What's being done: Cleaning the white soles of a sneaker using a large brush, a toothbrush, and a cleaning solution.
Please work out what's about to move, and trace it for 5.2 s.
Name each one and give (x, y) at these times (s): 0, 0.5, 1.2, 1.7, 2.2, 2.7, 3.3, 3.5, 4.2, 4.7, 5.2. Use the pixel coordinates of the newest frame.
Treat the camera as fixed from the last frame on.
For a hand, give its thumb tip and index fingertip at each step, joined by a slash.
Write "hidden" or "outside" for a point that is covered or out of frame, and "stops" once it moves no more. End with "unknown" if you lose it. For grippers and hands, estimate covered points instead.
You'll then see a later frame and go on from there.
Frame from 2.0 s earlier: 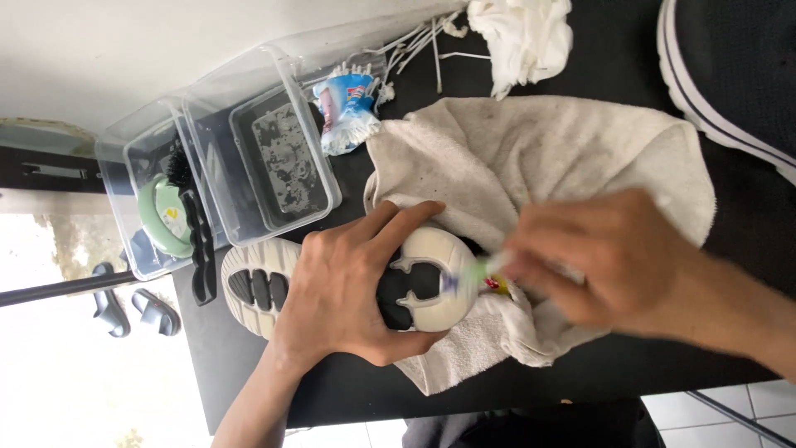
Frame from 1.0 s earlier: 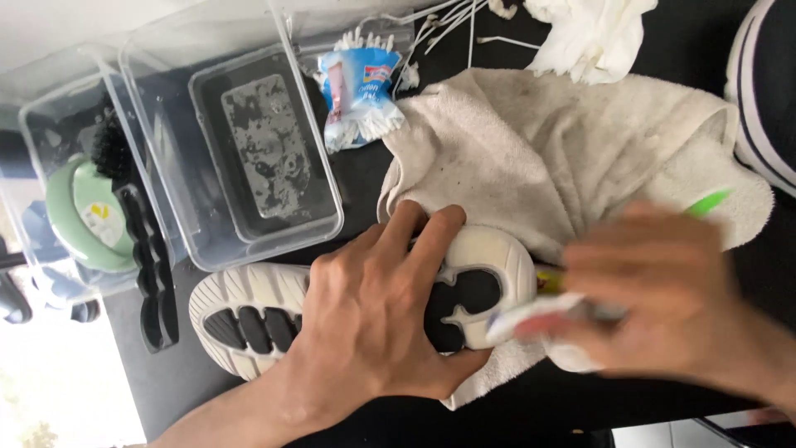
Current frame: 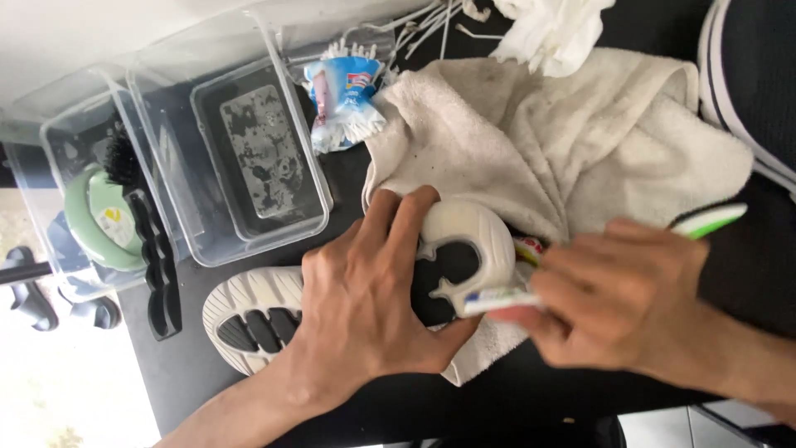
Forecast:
black sneaker with white sole: (358, 294) (355, 295) (362, 289) (359, 292) (354, 288) (349, 294) (356, 289) (354, 295) (382, 369) (325, 420) (355, 404)
green and white toothbrush: (603, 268) (588, 269) (594, 258) (623, 228) (620, 252) (527, 331) (535, 361) (524, 350) (623, 286) (600, 269) (677, 157)
left hand: (484, 309)/(429, 203) (480, 309)/(428, 205) (478, 310)/(430, 203) (477, 313)/(431, 203) (469, 309)/(421, 195) (454, 319)/(423, 188) (461, 322)/(430, 190) (458, 324)/(448, 175) (605, 364)/(556, 283) (549, 382)/(469, 318) (404, 423)/(458, 386)
right hand: (497, 308)/(561, 299) (490, 307)/(559, 294) (493, 303)/(549, 290) (529, 271)/(560, 278) (544, 322)/(557, 266) (476, 324)/(476, 311) (494, 357)/(474, 318) (463, 344)/(457, 322) (554, 315)/(548, 241) (537, 283)/(543, 280) (586, 191)/(610, 173)

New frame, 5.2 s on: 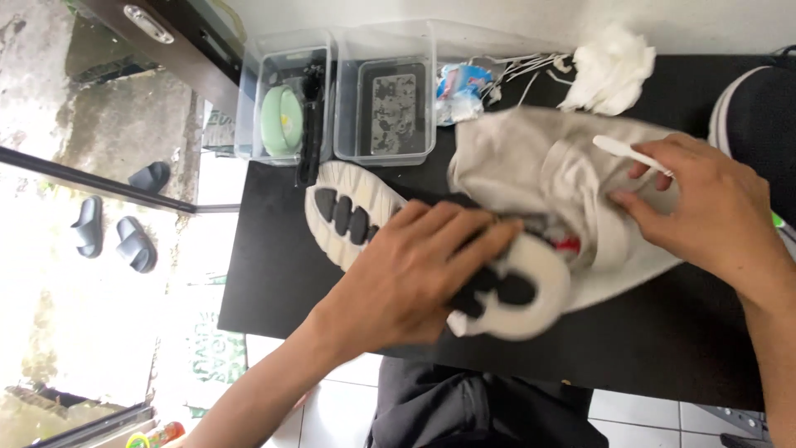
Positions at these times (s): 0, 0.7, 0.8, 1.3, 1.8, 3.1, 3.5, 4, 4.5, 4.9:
black sneaker with white sole: (429, 249) (484, 253) (484, 236) (551, 162) (543, 158) (529, 138) (526, 144) (525, 141) (523, 126) (519, 120)
green and white toothbrush: (684, 180) (632, 204) (635, 194) (730, 182) (635, 235) (661, 223) (648, 232) (657, 231) (637, 251) (648, 205)
stained beige towel: (585, 199) (600, 242) (602, 224) (604, 241) stops
left hand: (448, 293)/(513, 229) (529, 318)/(587, 328) (538, 309)/(595, 318) (521, 201)/(625, 208) (497, 190)/(482, 159) (552, 255)/(549, 176) (549, 255)/(550, 182) (555, 250)/(551, 181) (557, 247)/(534, 170) (553, 246)/(526, 169)
right hand: (615, 196)/(634, 188) (557, 227)/(567, 186) (565, 206)/(580, 178) (717, 166)/(706, 205) (575, 283)/(586, 188) (555, 267)/(615, 257) (559, 261)/(618, 259) (558, 251)/(628, 262) (587, 263)/(594, 240) (604, 248)/(585, 184)

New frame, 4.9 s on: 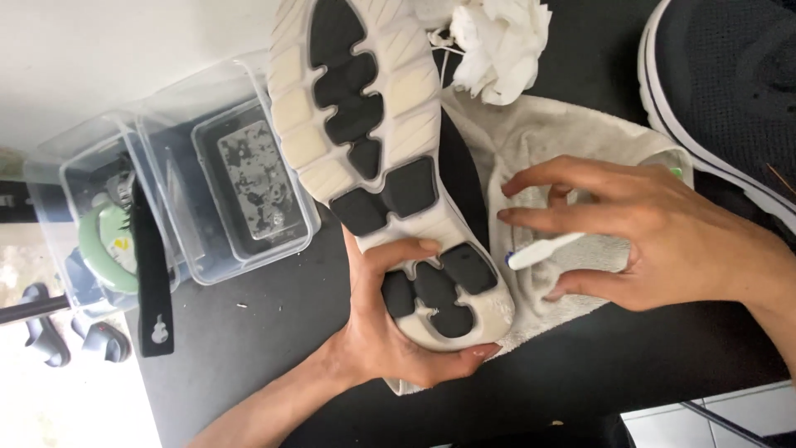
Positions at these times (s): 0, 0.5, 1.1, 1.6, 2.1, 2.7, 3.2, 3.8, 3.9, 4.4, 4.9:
black sneaker with white sole: (392, 184) (337, 182) (387, 175) (385, 181) (387, 179) (387, 178) stops
green and white toothbrush: (591, 227) (788, 178) (580, 306) (572, 309) (587, 289) (603, 327) (605, 282) (617, 276) (605, 284) (599, 254) (611, 270)
stained beige towel: (553, 212) (571, 210) (559, 215) (560, 216) (561, 210) (560, 212) (551, 207) stops
left hand: (489, 343)/(422, 258) (469, 301)/(451, 292) (489, 327)/(414, 238) (490, 326)/(415, 244) (494, 334)/(429, 244) (511, 337)/(485, 286) (453, 273)/(473, 293) (459, 298)/(481, 305) (452, 298)/(471, 301) (444, 279)/(480, 273) (480, 272)/(476, 286)
right hand: (555, 286)/(509, 220) (680, 182)/(733, 117) (517, 309)/(512, 298) (502, 312)/(497, 297) (524, 271)/(514, 277) (510, 315)/(512, 288) (533, 300)/(523, 280) (517, 269)/(518, 277) (529, 281)/(513, 275) (512, 260)/(516, 222) (540, 234)/(522, 240)

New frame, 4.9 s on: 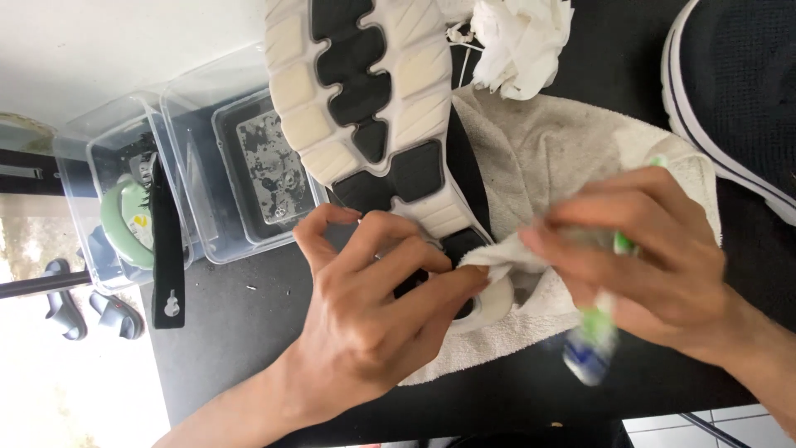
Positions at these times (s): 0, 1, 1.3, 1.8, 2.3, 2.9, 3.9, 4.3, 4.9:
green and white toothbrush: (616, 274) (621, 291) (627, 294) (613, 289) (613, 266) (674, 311) (610, 303) (606, 251) (613, 232)
stained beige towel: (562, 209) (558, 218) (557, 213) (567, 213) (581, 218) (559, 219) (574, 203) (550, 208) (541, 196)
left hand: (482, 267)/(477, 280) (476, 275)/(471, 301) (471, 268)/(472, 279) (438, 284)/(454, 295) (446, 294)/(451, 297) (448, 275)/(462, 278) (469, 255)/(500, 272) (474, 274)/(493, 273) (472, 327)/(508, 252)
right hand: (546, 234)/(527, 239) (528, 266)/(532, 265) (525, 270)/(514, 268) (518, 263)/(515, 270) (506, 260)/(500, 258) (546, 327)/(550, 275) (643, 353)/(534, 267) (510, 316)/(555, 274) (504, 293)/(560, 268)

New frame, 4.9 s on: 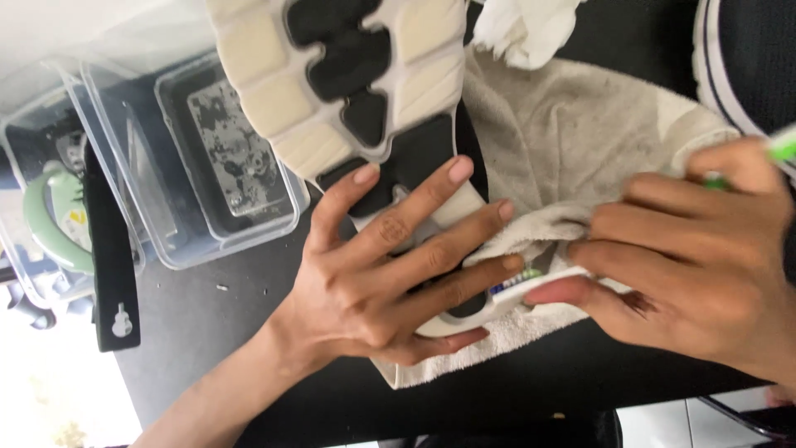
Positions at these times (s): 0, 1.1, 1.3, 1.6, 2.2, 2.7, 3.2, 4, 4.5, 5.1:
green and white toothbrush: (647, 224) (639, 230) (658, 224) (642, 255) (660, 250) (638, 201) (645, 200) (656, 186) (644, 201) (635, 250)
stained beige towel: (572, 187) (599, 185) (604, 187) (590, 182) (582, 182) (552, 171) (540, 178) (553, 188) (572, 188) (581, 188)
left hand: (488, 350)/(527, 252) (496, 340)/(519, 264) (492, 350)/(520, 261) (494, 340)/(523, 260) (483, 341)/(524, 258) (463, 333)/(519, 255) (464, 334)/(511, 254) (473, 330)/(509, 259) stops
right hand: (515, 293)/(580, 264) (521, 299)/(575, 280) (522, 300)/(567, 274) (521, 310)/(573, 287) (524, 307)/(599, 288) (519, 316)/(614, 290) (521, 294)/(618, 248) (540, 280)/(618, 302) (531, 298)/(628, 286) (510, 315)/(581, 285)

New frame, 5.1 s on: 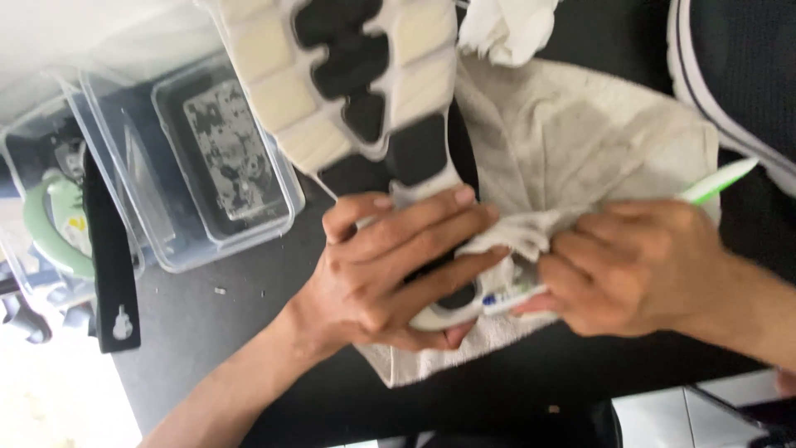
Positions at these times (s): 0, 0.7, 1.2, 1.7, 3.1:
black sneaker with white sole: (378, 143) (377, 149) (379, 151) (381, 158) (386, 164)
green and white toothbrush: (616, 243) (594, 263) (597, 252) (590, 322) (604, 326)
stained beige towel: (562, 184) (563, 176) (559, 195) (563, 206) (570, 196)
left hand: (473, 321)/(501, 255) (472, 316)/(502, 245) (479, 344)/(509, 253) (467, 358)/(474, 244) (460, 346)/(484, 256)
right hand: (505, 310)/(569, 279) (548, 302)/(568, 274) (508, 298)/(541, 221) (530, 282)/(524, 262) (537, 335)/(528, 325)

